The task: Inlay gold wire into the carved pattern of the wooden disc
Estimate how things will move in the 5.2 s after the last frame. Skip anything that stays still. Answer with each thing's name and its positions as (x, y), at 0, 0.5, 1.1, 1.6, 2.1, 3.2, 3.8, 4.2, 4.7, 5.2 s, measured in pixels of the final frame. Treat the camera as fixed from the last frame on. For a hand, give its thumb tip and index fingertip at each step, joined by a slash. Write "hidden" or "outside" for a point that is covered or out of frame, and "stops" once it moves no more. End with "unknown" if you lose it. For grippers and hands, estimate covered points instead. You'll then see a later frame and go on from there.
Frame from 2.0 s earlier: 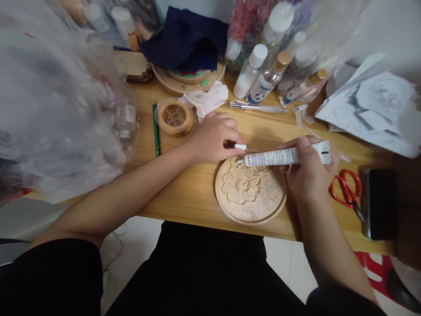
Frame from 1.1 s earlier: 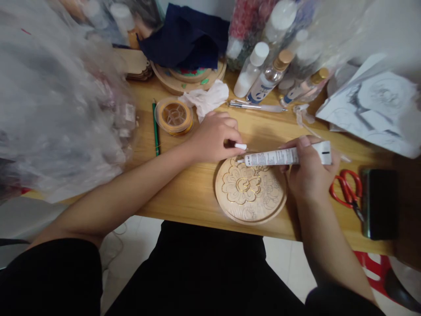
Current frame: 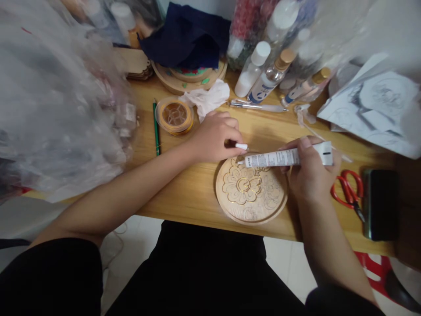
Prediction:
white glue tube: (288, 157) (288, 158) (287, 159) (288, 159) (299, 157) (294, 157) (300, 159) (320, 141) (298, 139) (295, 138)
small white tube cap: (241, 147) (241, 146) (242, 146) (242, 146) (241, 146) (241, 146) (241, 146) (242, 143) (248, 129) (247, 132)
left hand: (243, 150)/(239, 150) (243, 151)/(239, 149) (244, 151)/(239, 149) (244, 151)/(239, 149) (245, 151)/(239, 149) (244, 151)/(239, 149) (246, 151)/(238, 150) (250, 149)/(239, 148) (255, 135)/(256, 138) (255, 137)/(252, 140)
right hand: (301, 139)/(293, 151) (300, 138)/(292, 151) (299, 139)/(292, 151) (298, 141)/(295, 151) (312, 138)/(309, 151) (306, 138)/(301, 150) (327, 133)/(308, 149) (344, 123)/(322, 150) (337, 118)/(302, 138) (334, 118)/(299, 136)

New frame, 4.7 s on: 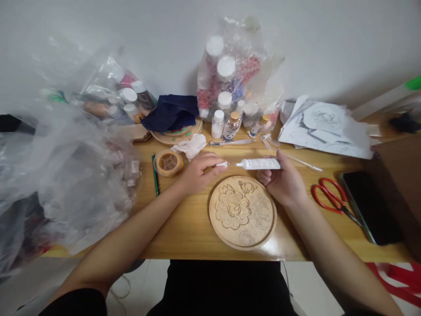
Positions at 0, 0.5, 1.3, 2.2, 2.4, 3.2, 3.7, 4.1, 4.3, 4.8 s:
white glue tube: (261, 164) (260, 163) (260, 164) (259, 163) (259, 163) (258, 164) (257, 158) (253, 154) stops
small white tube cap: (222, 164) (223, 165) (223, 166) (222, 165) (223, 165) (222, 166) (219, 157) stops
left hand: (227, 167)/(231, 169) (228, 169)/(229, 170) (228, 168)/(228, 170) (227, 168)/(228, 167) (227, 168)/(229, 167) (226, 168)/(229, 166) (218, 165)/(224, 148) (208, 162)/(223, 151) (204, 163)/(223, 151) (203, 163)/(224, 153)
right hand: (278, 147)/(266, 162) (276, 147)/(264, 161) (274, 147)/(264, 162) (277, 147)/(266, 162) (275, 148)/(266, 163) (276, 146)/(265, 161) (279, 145)/(262, 157) (276, 141)/(257, 159) (281, 142)/(265, 154) (316, 154)/(317, 155)

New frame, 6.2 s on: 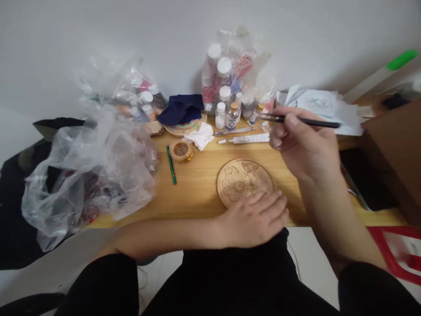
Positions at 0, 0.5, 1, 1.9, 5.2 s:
black tweezers: (301, 121) (242, 147) (230, 157) (210, 157) hidden
left hand: (278, 219)/(284, 208) (270, 229)/(280, 215) (267, 221)/(277, 206) (267, 221)/(275, 207) (265, 217)/(272, 201)
right hand: (285, 116)/(278, 112) (227, 151)/(227, 150) (221, 161)/(216, 157) (204, 160)/(205, 163) unknown

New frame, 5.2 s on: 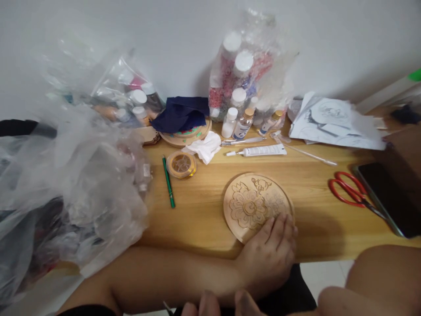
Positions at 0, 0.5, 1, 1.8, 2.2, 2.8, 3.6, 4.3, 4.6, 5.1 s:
black tweezers: hidden hidden (284, 225) (259, 194) (257, 195) (261, 190) (258, 189) (259, 190) (265, 185) (324, 183)
wooden disc with flower pattern: (259, 210) (259, 210) (259, 210) (259, 210) (259, 210) (259, 210) (259, 210) (259, 210) (259, 210) (248, 204)

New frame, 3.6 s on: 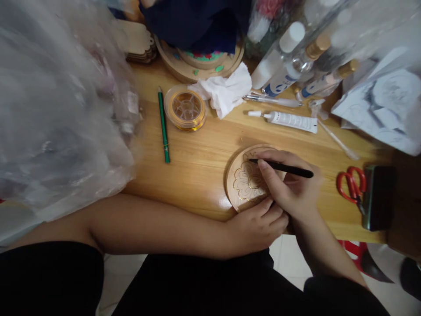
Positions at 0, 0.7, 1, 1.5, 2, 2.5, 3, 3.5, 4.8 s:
black tweezers: (283, 167) (284, 168) (293, 164) (399, 184) (319, 218) (265, 204) (266, 200) (268, 203) (264, 211)
wooden disc with flower pattern: (259, 182) (259, 182) (259, 182) (248, 175) (262, 184) (259, 178) stops
left hand: (281, 227)/(287, 213) (281, 228)/(288, 213) (280, 229)/(291, 213) (306, 233)/(312, 214) (233, 236)/(238, 232) (213, 200)/(221, 190) (216, 202)/(222, 188) (226, 211)/(231, 189) (222, 204)/(231, 188)
right hand: (259, 164)/(256, 157) (260, 165)/(256, 158) (266, 161)/(266, 152) (352, 173)/(349, 161) (286, 208)/(289, 201) (244, 200)/(240, 194) (245, 198)/(238, 193) (247, 200)/(240, 193) (245, 204)/(240, 194)

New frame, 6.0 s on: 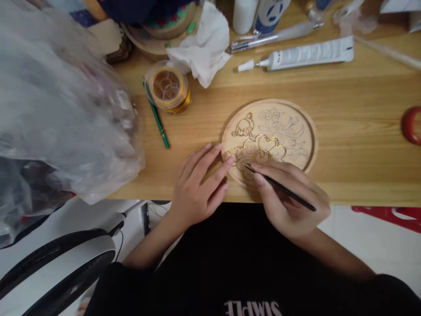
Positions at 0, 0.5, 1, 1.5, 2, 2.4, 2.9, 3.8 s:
black tweezers: (282, 188) (344, 185) (350, 188) (375, 173) outside outside (385, 96) (391, 96)
wooden disc with flower pattern: (269, 145) (269, 145) (269, 145) (272, 154) (286, 146) stops
left hand: (225, 182)/(233, 160) (238, 192)/(236, 162) (237, 190)/(239, 163) (236, 182)/(229, 144) (255, 117)/(285, 89) (253, 118)/(279, 101) (262, 121)/(269, 116) (237, 95)/(260, 85)
right hand: (256, 178)/(253, 167) (306, 167)/(323, 156) (311, 172)/(330, 165) (340, 162)/(331, 153) (379, 161)/(367, 151) (375, 98)/(369, 93) (343, 99)/(341, 92) (350, 97)/(343, 95)

